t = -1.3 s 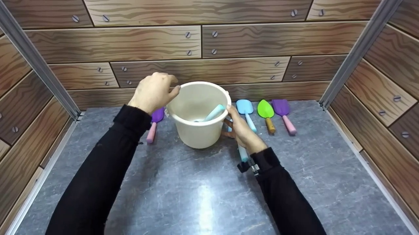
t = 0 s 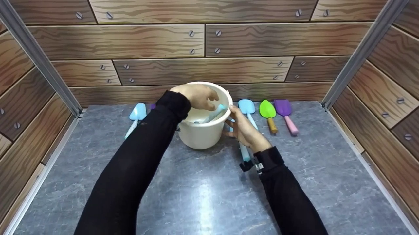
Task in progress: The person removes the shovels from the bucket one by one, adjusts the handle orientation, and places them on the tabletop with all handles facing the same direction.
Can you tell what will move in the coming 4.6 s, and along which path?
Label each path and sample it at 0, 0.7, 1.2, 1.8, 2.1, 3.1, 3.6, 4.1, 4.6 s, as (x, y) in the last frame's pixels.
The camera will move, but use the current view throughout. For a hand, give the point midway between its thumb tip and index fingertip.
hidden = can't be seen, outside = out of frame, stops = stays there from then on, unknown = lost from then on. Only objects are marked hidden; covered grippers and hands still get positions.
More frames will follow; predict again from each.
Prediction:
light blue toy rake: (213, 115) (213, 115) (210, 118) (208, 115) (206, 120) (200, 121) (196, 121) (191, 117) (193, 111)
left hand: (222, 109) (223, 113) (224, 113) (220, 111) (218, 113) (218, 124) (207, 116) (200, 114) (198, 107)

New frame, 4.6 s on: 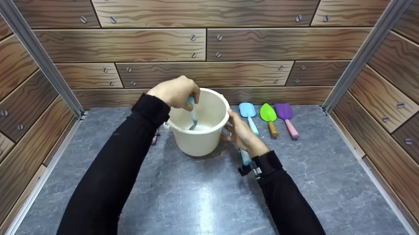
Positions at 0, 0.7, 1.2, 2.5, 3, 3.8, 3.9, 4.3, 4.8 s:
light blue toy rake: (194, 114) (187, 102) (180, 94) (149, 94) (137, 101) (122, 113) (120, 114) (116, 118) (115, 118)
left hand: (199, 110) (190, 102) (182, 99) (145, 105) (135, 112) (123, 121) (122, 121) (121, 123) (119, 126)

